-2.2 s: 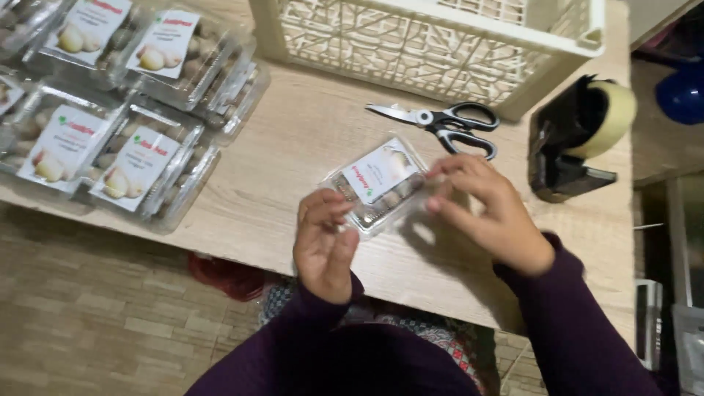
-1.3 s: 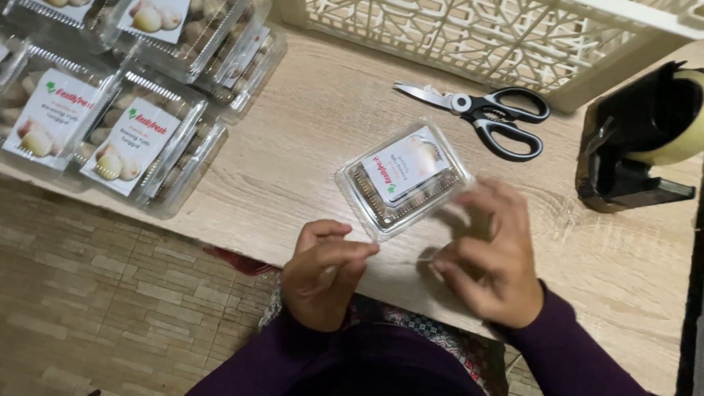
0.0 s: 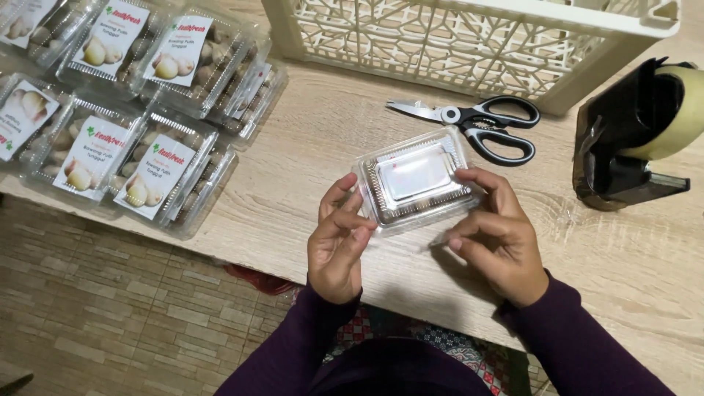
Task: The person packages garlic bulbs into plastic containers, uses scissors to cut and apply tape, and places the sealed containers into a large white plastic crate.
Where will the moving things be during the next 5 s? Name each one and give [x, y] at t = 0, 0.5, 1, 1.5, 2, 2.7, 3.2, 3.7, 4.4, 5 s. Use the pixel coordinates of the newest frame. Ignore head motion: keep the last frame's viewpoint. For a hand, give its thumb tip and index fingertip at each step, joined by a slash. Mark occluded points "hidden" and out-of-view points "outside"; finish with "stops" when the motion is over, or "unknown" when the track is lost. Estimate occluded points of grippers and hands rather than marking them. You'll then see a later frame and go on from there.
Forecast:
strip of clear tape: [412, 236] [411, 252] [406, 234] [412, 237] [418, 235] [418, 287] [451, 319] [418, 258] [420, 237] [421, 226]
left hand: [365, 228]/[370, 229] [364, 250]/[368, 253] [370, 224]/[367, 219] [385, 226]/[363, 209] [389, 232]/[363, 207] [384, 305]/[375, 301] [436, 382]/[426, 373] [368, 260]/[361, 260] [371, 242]/[345, 219] [371, 233]/[362, 224]
right hand: [451, 240]/[445, 243] [452, 254]/[447, 257] [438, 248]/[439, 244] [440, 242]/[449, 246] [448, 232]/[457, 236] [449, 272]/[450, 279] [454, 276]/[443, 270] [465, 260]/[458, 266] [468, 232]/[475, 222] [475, 218]/[497, 179]

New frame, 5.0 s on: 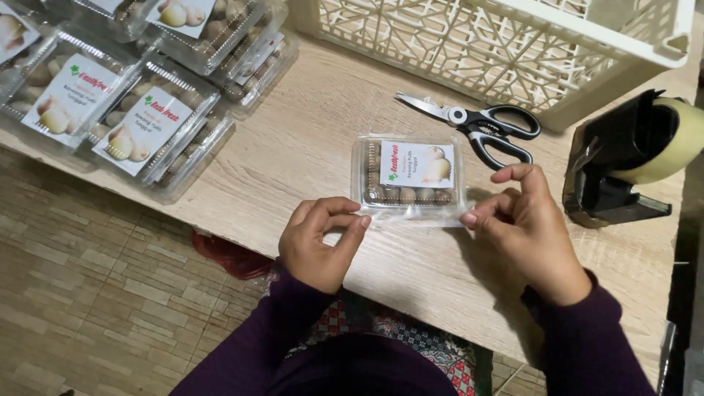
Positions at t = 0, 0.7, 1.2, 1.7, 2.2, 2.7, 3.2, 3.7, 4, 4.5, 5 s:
left hand: [365, 221]/[357, 210] [364, 218]/[363, 216] [364, 216]/[365, 209] [364, 215]/[365, 208] [365, 218]/[364, 212] [431, 212]/[435, 160] [415, 226]/[429, 169] [410, 228]/[427, 168] [410, 227]/[427, 168] [409, 219]/[426, 170] [390, 215]/[421, 167]
right hand: [468, 219]/[494, 183] [464, 220]/[488, 195] [460, 219]/[487, 195] [459, 220]/[485, 195] [457, 220]/[482, 191] [447, 211]/[477, 175] [455, 214]/[475, 175] [455, 219]/[469, 179] [454, 224]/[473, 180] [433, 203]/[442, 217] [441, 205]/[449, 217]

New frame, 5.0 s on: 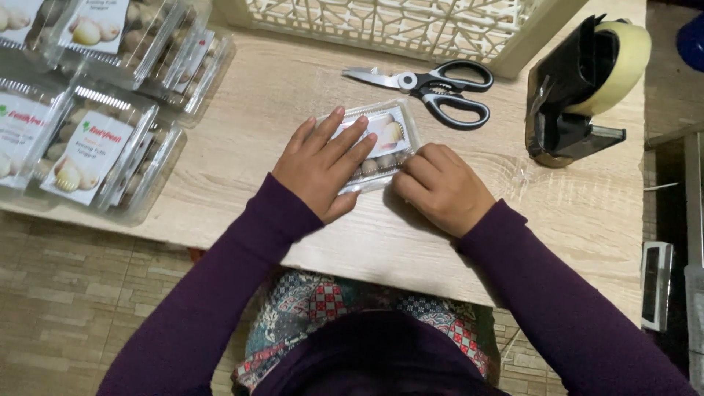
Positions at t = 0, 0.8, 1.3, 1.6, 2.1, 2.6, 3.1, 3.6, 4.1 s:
clear labelled garlic container: [368, 145] [362, 143] [371, 147] [346, 151] [334, 103] [331, 137] [326, 160] [324, 173] [322, 175]
black and white scissors: [422, 85] [422, 85] [422, 85] [427, 83] [443, 102] [441, 136] [426, 154] [417, 155] [419, 159]
left hand: [357, 193]/[374, 139] [325, 193]/[307, 202] [332, 176]/[317, 185] [261, 125]/[247, 141] [317, 66]/[316, 65] [339, 115]/[355, 92] [326, 146]/[340, 133] [325, 158]/[342, 152] [323, 161]/[344, 155]
right hand: [396, 173]/[407, 184] [450, 146]/[459, 128] [421, 178]/[427, 148] [471, 108]/[468, 85] [456, 142]/[460, 92] [423, 141]/[419, 102] [426, 175]/[413, 148] [413, 172]/[396, 154] [417, 178]/[399, 155]

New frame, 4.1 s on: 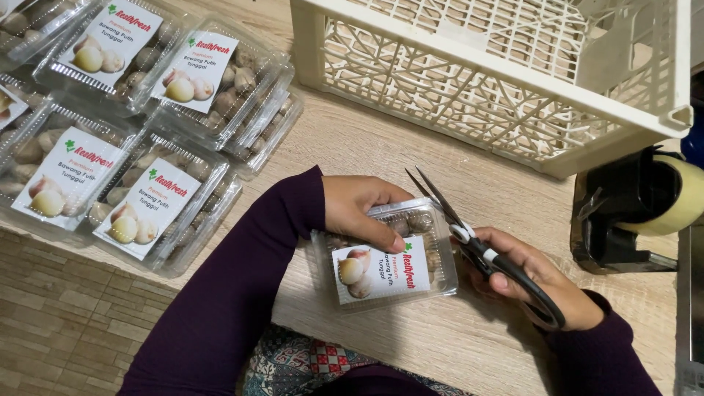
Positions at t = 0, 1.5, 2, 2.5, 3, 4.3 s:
clear labelled garlic container: [385, 254] [380, 276] [378, 286] [414, 299] [452, 186] [425, 211]
black and white scissors: [479, 249] [478, 259] [475, 262] [496, 215] [566, 220] [511, 227]
left hand: [400, 250]/[415, 242] [397, 273]/[412, 266] [398, 281]/[411, 277] [425, 274]/[462, 243] [436, 168]/[444, 148] [424, 201]/[428, 183]
right hand: [488, 279]/[459, 241] [494, 292]/[457, 259] [494, 297]/[457, 268] [469, 259]/[472, 222] [518, 222]/[558, 199] [515, 265]/[487, 224]

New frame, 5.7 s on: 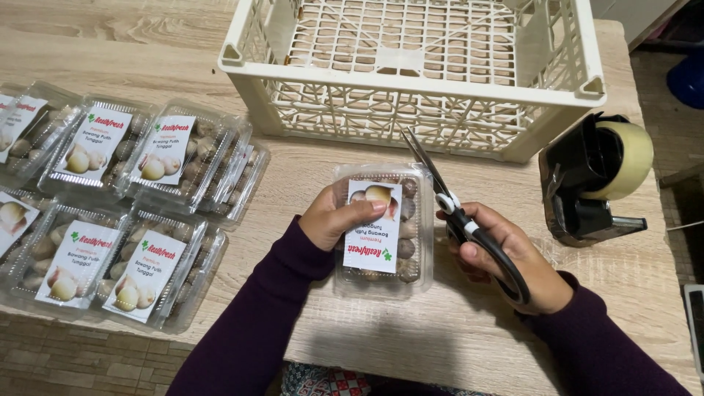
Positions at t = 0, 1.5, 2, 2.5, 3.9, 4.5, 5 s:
clear labelled garlic container: [382, 228] [386, 225] [384, 208] [346, 233] [357, 217] [343, 224] [346, 233]
black and white scissors: [458, 218] [459, 218] [441, 199] [441, 199] [441, 199] [441, 199] [602, 232]
black tape dispenser with tape roll: [592, 179] [592, 179] [592, 179] [592, 179] [590, 148] [604, 102] [604, 102]
left hand: [383, 212]/[389, 198] [374, 214]/[370, 207] [381, 206]/[369, 179] [337, 202]/[275, 166] [342, 219]/[317, 198] [329, 224]/[302, 191] [335, 232]/[302, 194]
right hand: [463, 244]/[448, 221] [459, 231]/[463, 201] [476, 217]/[470, 206] [588, 260]/outside [587, 201]/[635, 172] [517, 191]/[530, 164] [590, 257]/[615, 229]

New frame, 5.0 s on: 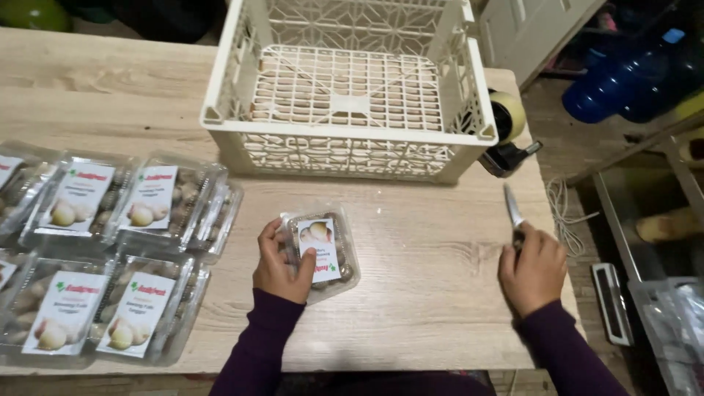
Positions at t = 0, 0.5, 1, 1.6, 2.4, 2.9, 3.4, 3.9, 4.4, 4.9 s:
clear labelled garlic container: [320, 253] [331, 254] [331, 254] [331, 254] [369, 210] [283, 56] [279, 74] stops
black and white scissors: [518, 229] [525, 179] hidden hidden hidden hidden hidden hidden hidden hidden
clear labelled garlic container: [163, 201] [163, 201] [163, 201] [163, 201] [163, 201] [163, 201] [163, 201] [163, 201] [166, 216] [175, 216]
left hand: [311, 253]/[279, 223] [305, 245]/[285, 225] [304, 244]/[287, 230] [307, 218]/[297, 201] [286, 321]/[274, 305] unknown
right hand: [511, 250]/[525, 226] [528, 164]/[527, 154] [511, 116]/[509, 106] [423, 231]/[417, 228] [383, 189]/[377, 146] [302, 31]/[301, 41] [255, 12]/outside [169, 218]/[193, 204] [196, 206]/[208, 216] [185, 204]/[203, 188]

